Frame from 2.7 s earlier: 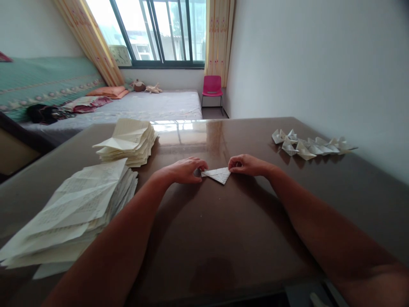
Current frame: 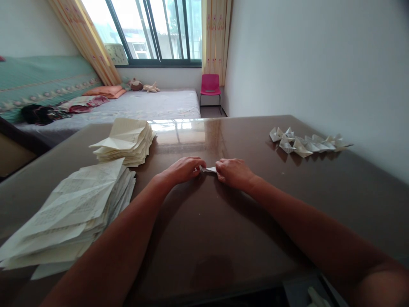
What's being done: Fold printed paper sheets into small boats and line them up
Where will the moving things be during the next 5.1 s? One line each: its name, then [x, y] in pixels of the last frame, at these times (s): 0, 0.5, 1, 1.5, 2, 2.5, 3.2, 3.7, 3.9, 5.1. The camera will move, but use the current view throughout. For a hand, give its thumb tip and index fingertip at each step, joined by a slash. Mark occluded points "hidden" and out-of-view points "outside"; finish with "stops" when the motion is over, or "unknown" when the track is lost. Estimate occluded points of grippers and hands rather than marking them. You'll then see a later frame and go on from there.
small folded white printed paper: [212, 171] [211, 172] [211, 173] [212, 174] [210, 172] [213, 173] [220, 170] [220, 171] [218, 171] [210, 160]
left hand: [199, 171]/[206, 170] [204, 173]/[205, 175] [205, 172]/[204, 173] [205, 171]/[205, 170] [203, 170]/[205, 170] [203, 170]/[204, 170] [203, 170]/[205, 171] [203, 171]/[205, 170] [204, 171]/[205, 170] [214, 159]/[208, 149]
right hand: [219, 174]/[219, 172] [216, 176]/[219, 175] [217, 175]/[218, 175] [217, 175]/[203, 174] [217, 176]/[205, 174] [222, 171]/[210, 172] [231, 161]/[232, 161] [225, 161]/[228, 160] [222, 165]/[219, 162] [215, 169]/[217, 168]

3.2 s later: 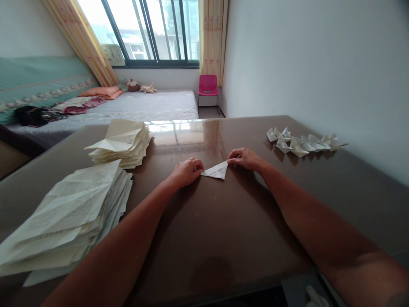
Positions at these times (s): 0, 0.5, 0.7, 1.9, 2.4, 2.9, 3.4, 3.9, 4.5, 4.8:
small folded white printed paper: [217, 171] [217, 172] [216, 172] [208, 161] [213, 166] [213, 165] [213, 163] [214, 166] stops
left hand: [200, 171]/[202, 172] [201, 172]/[203, 171] [202, 172]/[203, 171] [211, 160]/[206, 150] [213, 165]/[213, 151] [213, 164]/[214, 151] [213, 164]/[215, 155] [214, 165]/[214, 154] [205, 167]/[210, 153] [207, 170]/[211, 163]
right hand: [229, 162]/[229, 161] [223, 162]/[226, 160] [219, 165]/[217, 163] [212, 170]/[214, 168] [212, 172]/[211, 163] [215, 172]/[209, 164] [215, 167]/[208, 162] [214, 173]/[209, 163] [221, 163]/[215, 160] [215, 167]/[214, 162]

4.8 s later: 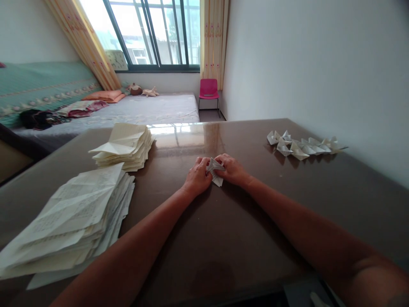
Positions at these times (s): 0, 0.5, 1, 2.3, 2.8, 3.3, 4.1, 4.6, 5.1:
left hand: [209, 173]/[212, 165] [208, 175]/[211, 172] [207, 178]/[212, 177] [215, 176]/[218, 168] [211, 178]/[219, 182] [207, 181]/[219, 182] [209, 182]/[223, 182] [206, 182]/[218, 182] [212, 180]/[214, 180]
right hand: [217, 170]/[215, 165] [223, 171]/[219, 168] [229, 173]/[222, 173] [220, 175]/[220, 174] [224, 177]/[219, 178] [225, 176]/[220, 175] [224, 178]/[220, 181] [219, 180]/[219, 178] [216, 176]/[220, 172]

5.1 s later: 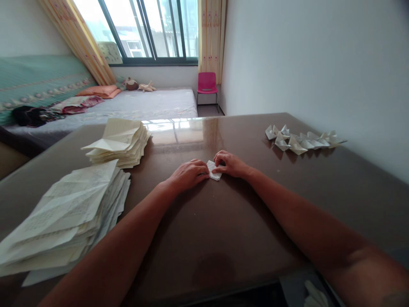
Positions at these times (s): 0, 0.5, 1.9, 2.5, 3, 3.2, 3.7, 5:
right hand: [213, 173]/[217, 168] [214, 171]/[217, 169] [222, 168]/[220, 169] [219, 166]/[220, 168] [217, 164]/[220, 165] [218, 168]/[220, 166] [216, 165]/[222, 166] [216, 164]/[218, 162]

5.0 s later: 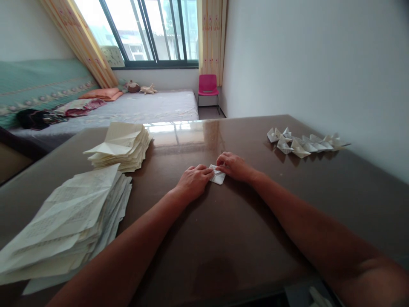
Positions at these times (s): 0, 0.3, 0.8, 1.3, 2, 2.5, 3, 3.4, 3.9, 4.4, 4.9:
small folded white printed paper: [217, 175] [217, 174] [217, 175] [216, 174] [216, 175] [212, 178] [208, 180] [213, 162] [216, 171] stops
left hand: [208, 179]/[217, 175] [204, 179]/[218, 175] [206, 180]/[219, 176] [208, 179]/[216, 178] [206, 178]/[208, 180] [210, 174]/[213, 163] [211, 179]/[214, 173] [209, 165]/[204, 164] [207, 176]/[209, 177] [208, 177]/[211, 177] [213, 180]/[212, 178]
right hand: [217, 167]/[219, 166] [222, 168]/[219, 157] [216, 167]/[216, 154] [220, 170]/[225, 168] [222, 169]/[222, 166] [219, 173]/[213, 168] [215, 171]/[210, 170] [212, 169]/[214, 162] [223, 176]/[215, 170] [223, 174]/[219, 172] [226, 172]/[221, 171]

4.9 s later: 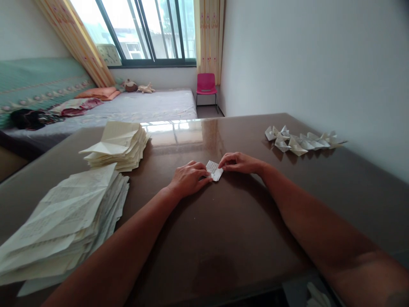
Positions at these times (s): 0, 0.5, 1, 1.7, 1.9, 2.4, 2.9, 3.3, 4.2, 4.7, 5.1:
right hand: [224, 171]/[220, 170] [219, 176]/[214, 175] [222, 178]/[220, 175] [217, 167]/[214, 170] [213, 165]/[206, 164] [219, 177]/[218, 170] [221, 180]/[222, 176] [219, 179]/[220, 177] [222, 181]/[220, 174] [221, 179]/[221, 176] [221, 177]/[220, 179]

